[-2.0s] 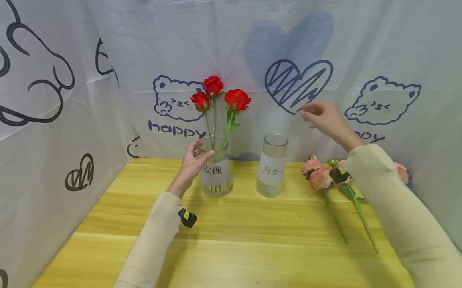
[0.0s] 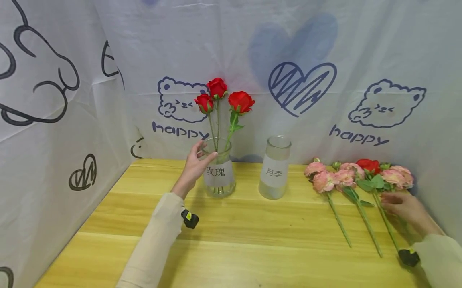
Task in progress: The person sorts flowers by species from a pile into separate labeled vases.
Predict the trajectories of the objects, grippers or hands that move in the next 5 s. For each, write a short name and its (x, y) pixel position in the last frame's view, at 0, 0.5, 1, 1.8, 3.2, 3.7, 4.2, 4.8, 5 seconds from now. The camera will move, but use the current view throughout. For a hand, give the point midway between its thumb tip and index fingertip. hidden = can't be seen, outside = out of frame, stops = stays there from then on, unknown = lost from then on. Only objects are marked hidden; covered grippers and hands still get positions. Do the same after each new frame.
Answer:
red rose with leafy stem: (375, 194) (375, 194) (379, 186) (370, 165) (351, 132) (340, 127) (327, 114) (302, 109) (295, 107)
right hand: (372, 197) (370, 198) (373, 191) (355, 171) (331, 142) (322, 133) (306, 121) (287, 113) (281, 112)

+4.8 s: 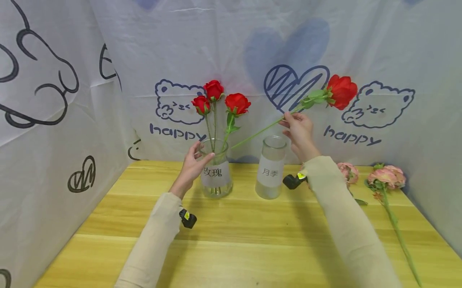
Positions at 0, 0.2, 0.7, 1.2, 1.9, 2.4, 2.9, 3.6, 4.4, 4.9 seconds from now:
red rose with leafy stem: (297, 110) (290, 108) (276, 102) (258, 96) (229, 92) (220, 105) (219, 128) stops
right hand: (282, 115) (276, 114) (263, 109) (246, 107) (224, 109) (218, 120) (225, 119) (262, 118) (310, 138) (322, 156)

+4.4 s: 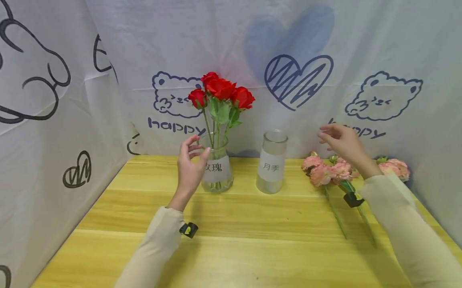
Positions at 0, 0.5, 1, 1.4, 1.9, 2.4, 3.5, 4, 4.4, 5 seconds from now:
pink flower sprig with bud: (324, 186) (324, 186) (324, 186) (324, 186) (324, 186) (324, 186) (327, 184) (323, 183) (328, 177) (331, 171)
left hand: (205, 142) (250, 153) (262, 156) (267, 151) stops
right hand: (313, 132) (324, 151) (324, 164) (324, 171) (325, 177) (324, 182) (321, 193) (319, 191) (319, 186) (318, 178)

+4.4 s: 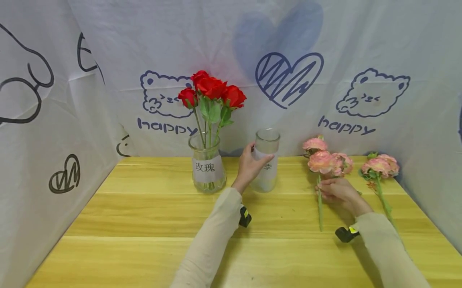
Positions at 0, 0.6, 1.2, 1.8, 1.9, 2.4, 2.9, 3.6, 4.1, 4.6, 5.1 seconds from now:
pink flower sprig with bud: (319, 175) (322, 169) (334, 155) (344, 141) (346, 138) (350, 122) (344, 115) (326, 112) (310, 108) (286, 106) (277, 105)
right hand: (312, 183) (311, 176) (318, 163) (325, 145) (326, 142) (329, 127) (322, 117) (303, 115) (292, 116) (275, 118) (270, 121)

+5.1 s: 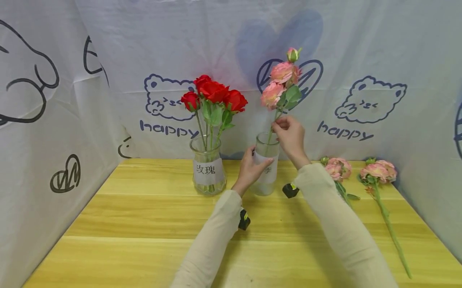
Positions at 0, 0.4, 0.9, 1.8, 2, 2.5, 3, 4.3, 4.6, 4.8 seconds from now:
pink flower sprig with bud: (277, 110) (268, 137) stops
fuller pink flower sprig with bud: (341, 189) (341, 189) (341, 189) (341, 189) (341, 189) (341, 189) (341, 189) (338, 188) (340, 176) (341, 165)
right hand: (271, 124) (272, 126) (279, 128) (313, 155) (323, 160) (336, 177) (339, 192) (337, 197) unknown

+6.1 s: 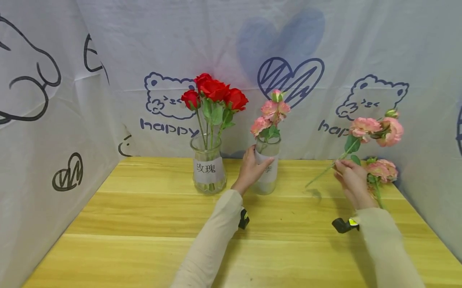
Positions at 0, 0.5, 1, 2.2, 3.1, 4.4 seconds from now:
fuller pink flower sprig with bud: (353, 144) (356, 131) (350, 104) (320, 97) (300, 107) (288, 121)
right hand: (329, 160) (330, 143) (320, 121) (295, 116) (280, 127) (289, 143)

